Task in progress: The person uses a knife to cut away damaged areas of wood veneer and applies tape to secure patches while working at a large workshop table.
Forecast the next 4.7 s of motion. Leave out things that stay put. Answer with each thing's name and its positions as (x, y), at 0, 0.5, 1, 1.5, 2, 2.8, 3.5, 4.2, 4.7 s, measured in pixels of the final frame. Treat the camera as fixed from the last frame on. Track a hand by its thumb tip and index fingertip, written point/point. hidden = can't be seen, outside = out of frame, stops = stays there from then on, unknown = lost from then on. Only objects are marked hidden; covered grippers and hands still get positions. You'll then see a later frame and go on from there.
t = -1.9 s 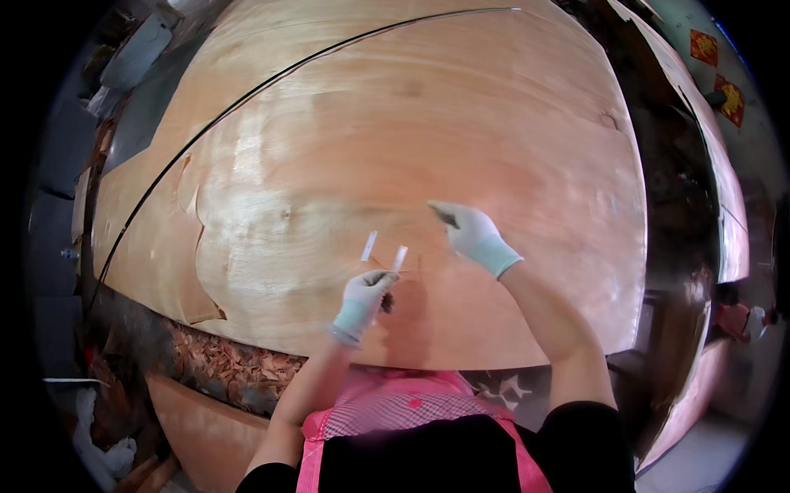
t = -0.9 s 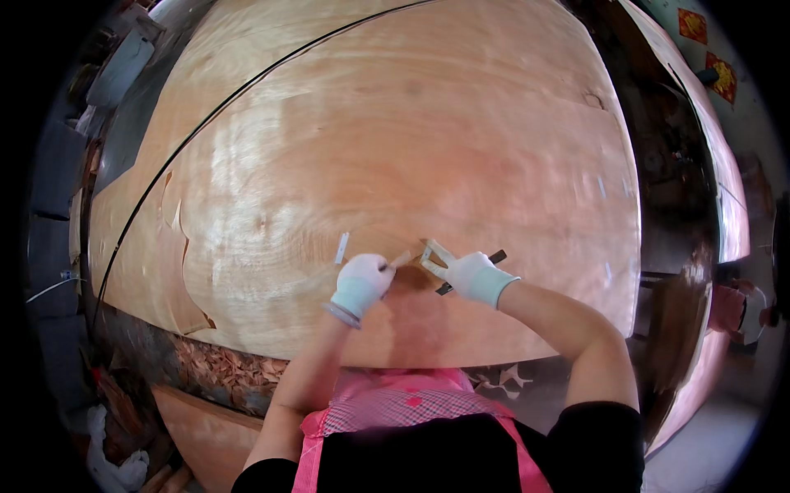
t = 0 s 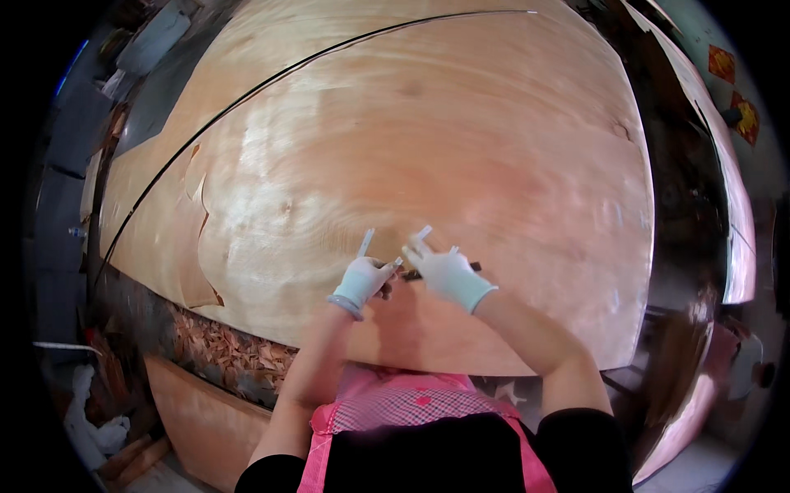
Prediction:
small dark knife: (442, 271) (410, 289) (296, 306) (275, 272) (232, 312) (147, 337) (110, 316) (106, 233) (105, 214)
long thin black rod: (237, 102) (237, 102) (237, 102) (237, 102) (237, 102) (237, 102) (237, 102) (93, 217) (94, 185)
jagged veneer offcut: (188, 240) (188, 240) (183, 240) (202, 261) (158, 289) (112, 340) (82, 343) (67, 241) (74, 211)
left hand: (398, 259)/(394, 279) (280, 297)/(266, 291) (220, 292)/(215, 287) (251, 321)/(256, 314) (221, 313)/(226, 310) (160, 371)/(163, 363) (108, 351)/(111, 347) (83, 258)/(84, 256) (80, 209)/(81, 209)
right hand: (433, 272)/(412, 246) (417, 292)/(396, 265) (293, 310)/(280, 284) (269, 280)/(278, 278) (224, 322)/(219, 302) (146, 345)/(144, 339) (108, 318)/(111, 311) (102, 232)/(107, 230) (102, 215)/(107, 211)

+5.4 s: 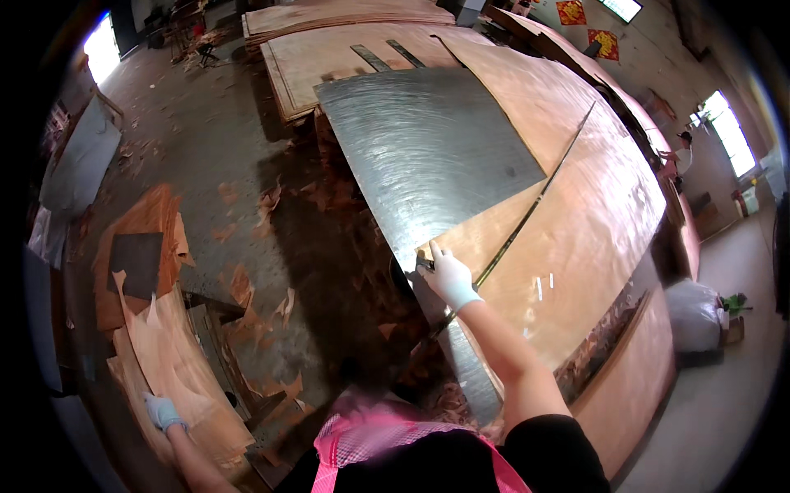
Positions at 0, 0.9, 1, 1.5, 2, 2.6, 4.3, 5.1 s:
small dark knife: (425, 263) (455, 260) (448, 267) (498, 300) (437, 263) (442, 279) (536, 421) (502, 408)
long thin black rod: (518, 228) (535, 231) (537, 229) (581, 267) (556, 280) (557, 269) hidden hidden
jagged veneer offcut: (158, 357) (180, 357) (180, 357) (180, 357) (180, 357) (180, 357) hidden hidden
large taped veneer sheet: (562, 234) (569, 240) (567, 243) (571, 250) (571, 250) (562, 244) (590, 296) (599, 320)
left hand: (158, 389)/(141, 380) (399, 386)/(397, 377) (401, 388)/(395, 379) (433, 390)/(424, 392) (428, 394)/(422, 397) (423, 393)/(420, 393) (465, 397)/(460, 397) (462, 447)/(444, 433)
right hand: (423, 268)/(433, 242) (443, 274)/(444, 266) (451, 286)/(449, 277) (493, 305)/(490, 307) (436, 272)/(440, 253) (453, 285)/(448, 276) (533, 419)/(535, 413) (505, 399)/(489, 396)

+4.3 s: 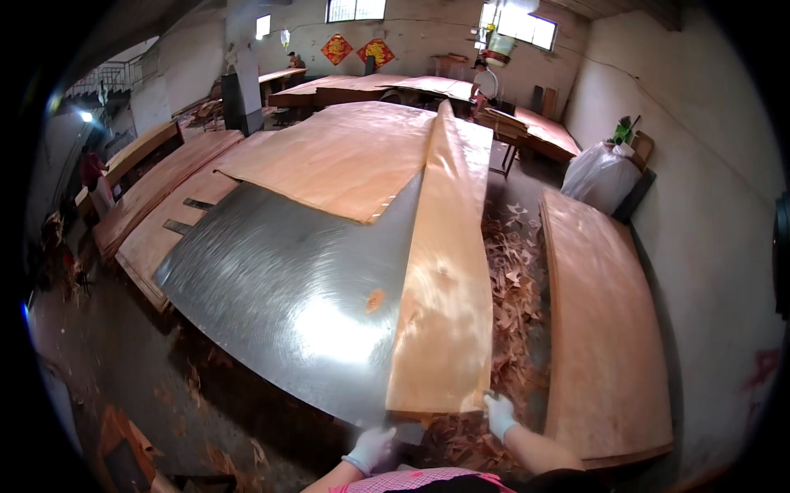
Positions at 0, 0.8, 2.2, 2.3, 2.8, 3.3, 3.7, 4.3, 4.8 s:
small dark knife: (490, 396) (427, 417) hidden hidden hidden hidden hidden hidden hidden
large taped veneer sheet: (447, 265) (466, 275) (576, 329) (586, 329) (622, 338) (628, 344) (627, 343) (619, 370) (604, 386)
left hand: (393, 432)/(391, 434) (415, 473)/(398, 471) (467, 416)/(481, 410) (469, 416)/(478, 409) (520, 429)/(524, 423) (550, 448)/(551, 443) (559, 442)/(555, 443) (569, 450)/(563, 451) (566, 460)/(563, 464)
right hand: (485, 397)/(483, 391) (420, 408)/(406, 417) (651, 446)/(648, 465) (656, 445)/(653, 463) (677, 440)/(673, 450) (681, 434)/(678, 441) (681, 426)/(680, 432) (676, 434)/(672, 442) (673, 436)/(670, 443)

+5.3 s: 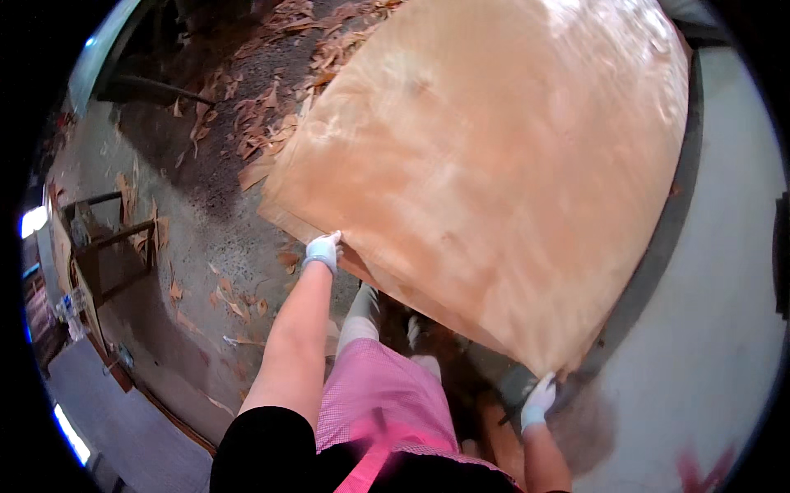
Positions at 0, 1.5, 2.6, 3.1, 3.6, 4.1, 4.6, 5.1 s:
long thin black rod: hidden (540, 418) (566, 79) outside hidden hidden hidden hidden
large taped veneer sheet: (494, 166) (571, 12) stops
left hand: (338, 229)/(337, 233) (434, 314)/(439, 279) (271, 316)/(271, 312) (172, 273)/(177, 273) (143, 179)/(149, 175) (103, 90)/(115, 90) (102, 73)/(105, 78) (118, 49)/(120, 51)
right hand: (551, 373)/(541, 376) (536, 418)/(527, 424) (480, 278)/(454, 294) (360, 166)/(337, 189) (188, 4)/(182, 32) (107, 65)/(121, 71) unknown

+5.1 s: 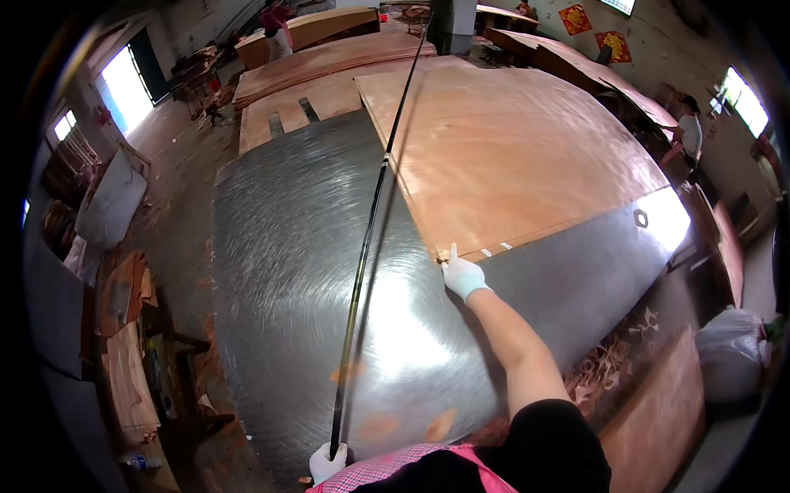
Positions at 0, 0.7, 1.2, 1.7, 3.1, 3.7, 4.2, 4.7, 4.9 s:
small dark knife: (444, 261) (464, 230) (480, 203) (522, 321) outside (323, 479) (254, 468) (241, 466) (257, 469)
long thin black rod: (373, 216) (372, 215) (370, 203) (392, 202) (354, 345) (280, 339) (284, 345) stops
large veneer sheet with knots: (506, 154) (504, 145) (511, 130) (529, 170) (433, 338) (372, 302) (372, 289) stops
water bottle with blue label and white cap: (141, 463) (141, 463) (141, 463) (141, 463) (141, 463) (141, 463) (137, 459) (142, 454) (163, 453)
left hand: (342, 446)/(344, 450) (349, 447)/(351, 451) (345, 444)/(343, 444) (337, 428)/(337, 434) (243, 466)/(237, 467) (192, 441)/(188, 434) (143, 458)/(132, 467) (138, 447)/(141, 449) (151, 443)/(153, 441)
right hand: (444, 262)/(457, 243) (453, 227)/(449, 234) (470, 192)/(469, 187) (510, 321)/(508, 314) outside (314, 480)/(316, 473) (250, 471)/(251, 465) (234, 467)/(237, 460) (228, 474)/(214, 459)

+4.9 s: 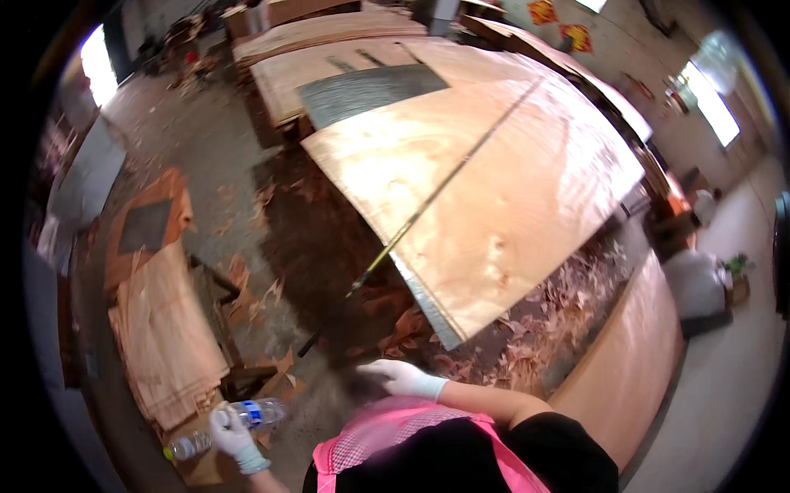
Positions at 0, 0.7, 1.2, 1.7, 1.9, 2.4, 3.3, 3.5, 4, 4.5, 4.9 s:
small dark knife: (416, 352) (530, 282) (450, 326) (369, 346) (363, 351) (345, 357) (372, 368) (346, 358) (409, 345) (529, 351) (528, 345)
jagged veneer offcut: (167, 323) (167, 323) (167, 323) (167, 323) (167, 323) (167, 323) (157, 335) (154, 344) (322, 321) (458, 317) (444, 316)
water bottle with blue label and white cap: (249, 415) (516, 279) (438, 326) (270, 412) (233, 448) (228, 461) (214, 466) stops
left hand: (226, 407)/(224, 406) (409, 317)/(400, 301) (362, 348)/(357, 338) (297, 405)/(292, 401) (248, 436)/(239, 438) (238, 445)/(231, 455) (150, 372)/(148, 376) (177, 360)/(171, 361) (397, 359)/(395, 339) (445, 346)/(461, 342) (461, 314)/(457, 299)
right hand: (379, 380)/(359, 366) (521, 269)/(505, 273) (434, 320)/(423, 323) (354, 348)/(346, 347) (351, 357)/(345, 356) (334, 363)/(331, 365) (362, 374)/(362, 371) (331, 363)/(333, 358) (390, 347)/(381, 339) (525, 343)/(510, 341) (524, 341)/(513, 338)

